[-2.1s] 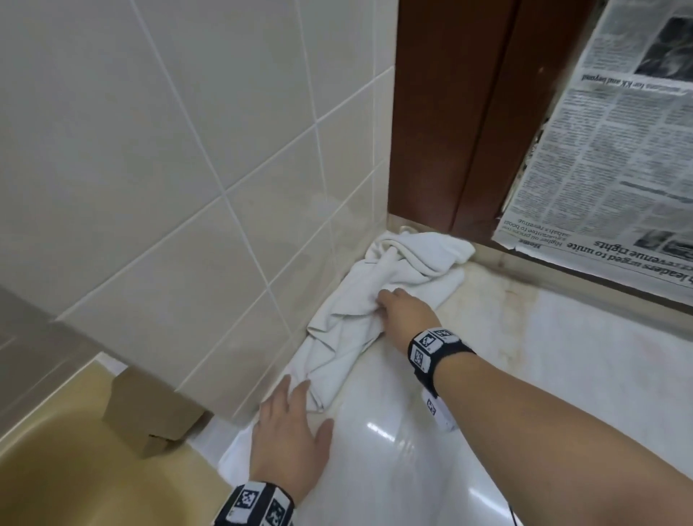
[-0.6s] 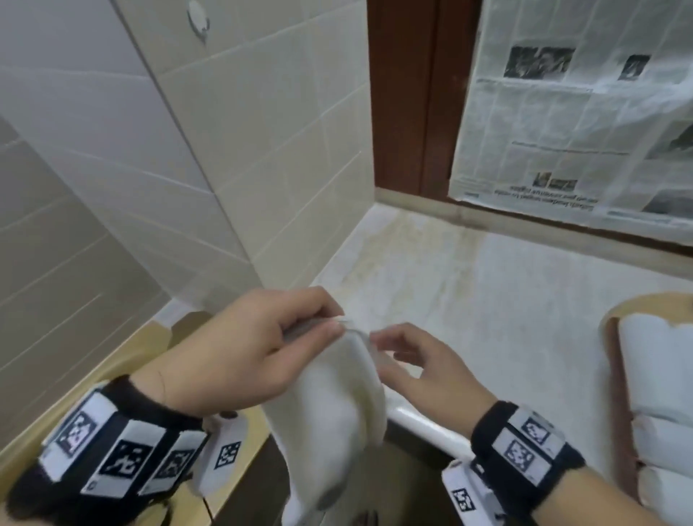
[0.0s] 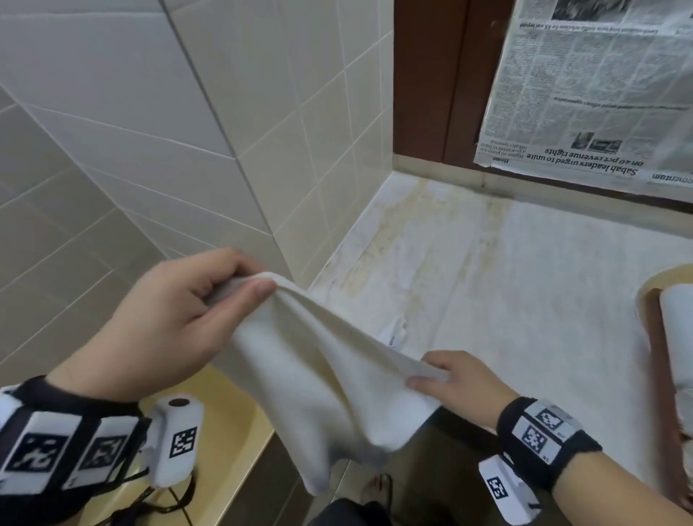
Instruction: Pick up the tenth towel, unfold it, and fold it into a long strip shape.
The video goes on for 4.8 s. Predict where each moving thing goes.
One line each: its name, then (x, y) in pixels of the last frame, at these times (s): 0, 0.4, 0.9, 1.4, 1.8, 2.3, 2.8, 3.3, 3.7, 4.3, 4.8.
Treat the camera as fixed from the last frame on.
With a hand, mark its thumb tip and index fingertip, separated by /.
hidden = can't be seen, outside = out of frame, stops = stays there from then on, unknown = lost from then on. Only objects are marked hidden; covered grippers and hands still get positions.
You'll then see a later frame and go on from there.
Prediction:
white hand towel: (330, 380) (403, 405) (487, 447) (487, 416) (445, 366) (447, 415) (481, 294) (471, 295) (480, 285) (478, 278) (469, 257)
left hand: (264, 285)/(266, 297) (324, 404)/(324, 410) (475, 408)/(462, 386) (455, 291)/(438, 288) (333, 207)/(327, 206) (309, 316)/(308, 314) (390, 140)/(380, 143) (408, 172)/(400, 177) (462, 203)/(446, 195) (630, 324)/(618, 327) (533, 250)/(523, 261)
right hand: (409, 378)/(421, 387) (455, 355)/(446, 359) (468, 375)/(472, 389) (546, 427)/(599, 473) (617, 436)/(644, 469) (647, 476)/(672, 495) outside (637, 213)/(651, 232) (619, 231)/(623, 242) (648, 227)/(650, 229) (559, 182)/(557, 195)

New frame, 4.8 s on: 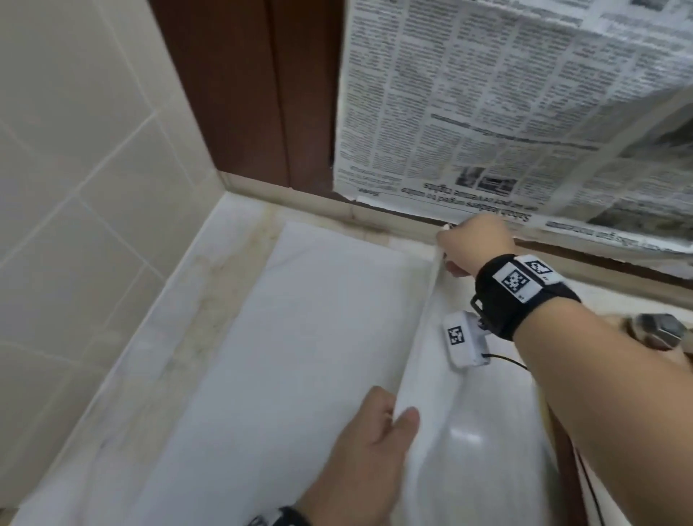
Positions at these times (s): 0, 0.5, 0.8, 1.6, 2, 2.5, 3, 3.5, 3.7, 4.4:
white hand towel: (325, 390) (301, 386) (305, 408) (276, 497) (302, 464) (325, 452) (315, 450) (311, 446) (309, 456) (343, 429)
left hand: (416, 406)/(403, 425) (257, 373)/(246, 377) (271, 452)/(269, 445) outside outside (163, 513)/(157, 517) (128, 522)/outside (134, 505)/(132, 513) (191, 496)/(177, 467) (290, 504)/(260, 438)
right hand: (443, 238)/(442, 253) (282, 253)/(298, 227) (303, 259)/(320, 230) (357, 277)/(377, 249) (377, 279)/(402, 258) (380, 275)/(393, 261) (394, 248)/(395, 251) (383, 250)/(393, 242) (374, 267)/(390, 236) (366, 348)/(364, 286)

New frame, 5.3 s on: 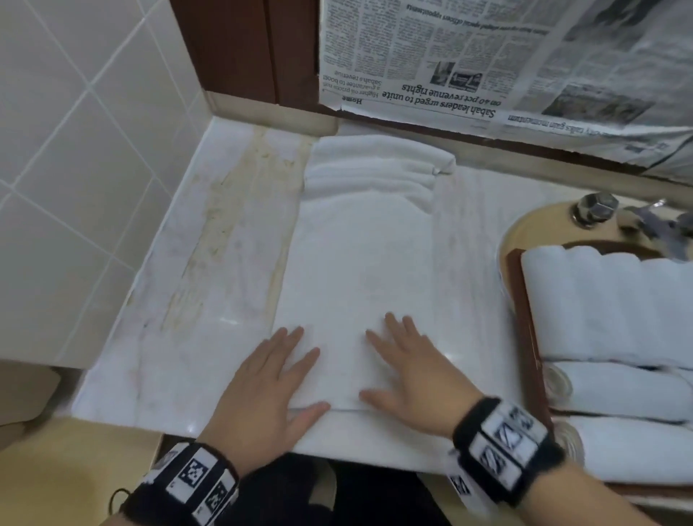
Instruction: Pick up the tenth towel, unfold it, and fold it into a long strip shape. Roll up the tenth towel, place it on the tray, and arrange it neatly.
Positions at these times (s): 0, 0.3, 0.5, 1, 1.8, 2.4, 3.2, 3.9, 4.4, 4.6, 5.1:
white hand towel: (363, 282) (359, 293) (358, 297) (362, 300) (360, 298) (361, 295) (364, 287) (366, 269) (368, 257) (369, 251) (368, 242)
left hand: (323, 408)/(315, 354) (297, 453)/(306, 399) (289, 451)/(297, 415) (281, 440)/(289, 423) (304, 462)/(325, 429) (333, 406)/(327, 404) (330, 377)/(317, 382) (327, 342)/(314, 345) (329, 331)/(324, 318) (331, 306)/(327, 305) (340, 310)/(320, 304)
right hand: (364, 395)/(370, 328) (383, 466)/(386, 405) (401, 472)/(393, 431) (418, 464)/(405, 451) (394, 453)/(394, 446) (393, 419)/(381, 414) (400, 400)/(390, 390) (404, 369)/(394, 355) (401, 335)/(400, 326) (401, 326)/(398, 320) (394, 317)/(394, 301)

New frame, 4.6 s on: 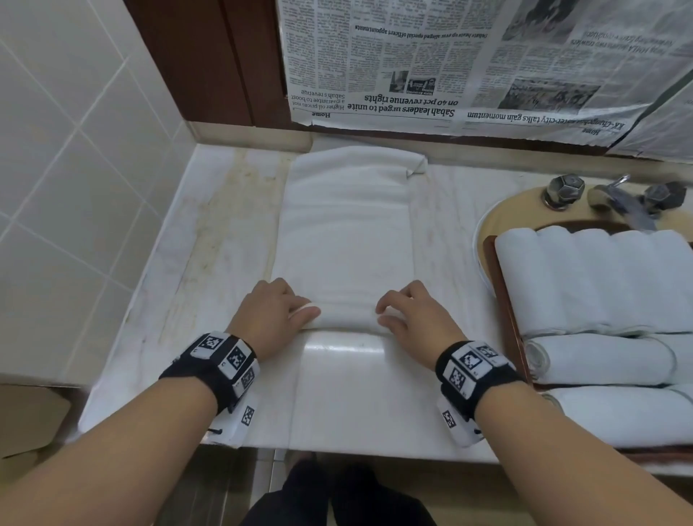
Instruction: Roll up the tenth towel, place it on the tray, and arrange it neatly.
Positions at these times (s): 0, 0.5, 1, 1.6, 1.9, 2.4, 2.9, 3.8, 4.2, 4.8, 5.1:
white hand towel: (346, 249) (346, 242) (344, 230) (343, 220) (346, 215) (350, 232) (353, 251) (354, 265) (354, 259) (354, 240) (354, 232)
left hand: (315, 305)/(313, 306) (325, 308)/(306, 305) (310, 269)/(303, 262) (314, 286)/(299, 266) (308, 258)/(298, 248) (316, 279)/(312, 263) (319, 282)/(307, 287) (313, 286)/(302, 286) (325, 302)/(309, 275) (321, 244)/(301, 236) (324, 257)/(310, 232)
right hand: (384, 317)/(380, 312) (377, 310)/(377, 295) (379, 279)/(382, 280) (388, 274)/(384, 261) (393, 279)/(383, 252) (387, 275)/(387, 264) (385, 314)/(395, 299) (386, 305)/(400, 307) (387, 288)/(394, 270) (389, 269)/(391, 244) (394, 253)/(397, 245)

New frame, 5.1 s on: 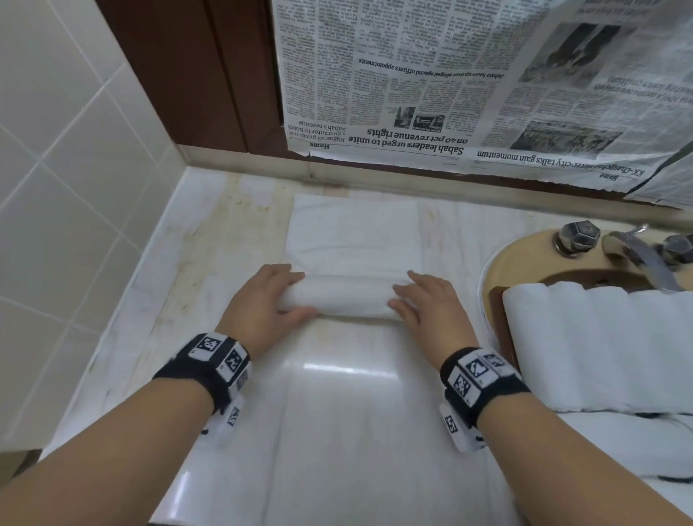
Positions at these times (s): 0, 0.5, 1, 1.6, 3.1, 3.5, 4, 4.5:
white hand towel: (349, 278) (351, 258) (349, 258) (359, 299) (362, 254) (360, 260) (412, 318) outside
left hand: (314, 306)/(301, 275) (316, 249)/(296, 241) (319, 275)/(308, 246) (308, 274)/(298, 278) (309, 230)/(306, 236) (309, 227)/(298, 245) (337, 242)/(345, 242) outside
right hand: (392, 304)/(395, 293) (393, 269)/(397, 259) (390, 284)/(393, 259) (409, 289)/(420, 281) (416, 239)/(424, 241) (411, 245)/(425, 256) (508, 360)/(513, 347) outside

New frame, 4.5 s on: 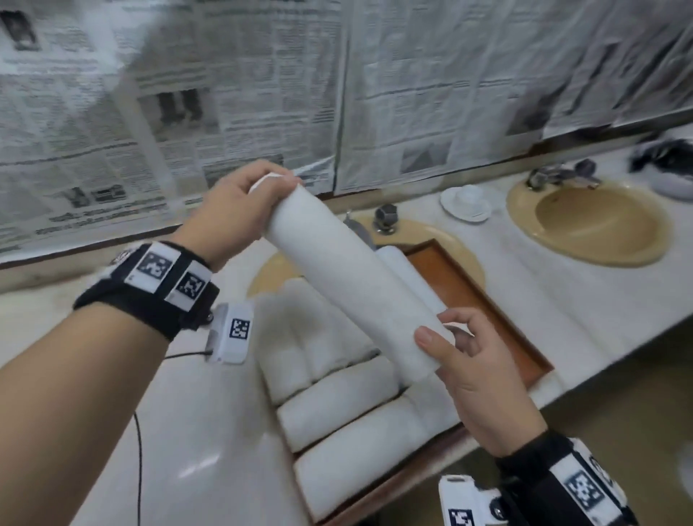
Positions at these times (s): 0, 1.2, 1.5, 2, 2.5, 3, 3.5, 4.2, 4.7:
white hand towel: (352, 280) (491, 294) (488, 295) (481, 298) (437, 338) (154, 345) (43, 323) (38, 320) outside
wooden tray of rolled towels: (390, 380) (390, 380) (390, 380) (392, 357) (337, 411) (92, 485) (37, 475) (39, 471) (14, 446)
left hand: (295, 181)/(306, 188) (460, 226)/(433, 227) (338, 276)/(312, 290) (293, 330)/(277, 380) (151, 433)/(158, 487) outside outside outside outside
right hand: (425, 333)/(439, 319) (538, 316)/(538, 324) (509, 277)/(510, 284) (472, 278)/(477, 289) (417, 314)/(419, 315) (114, 334)/(160, 321) outside/(66, 291) (113, 319)/(161, 331) (36, 306)/(70, 312)

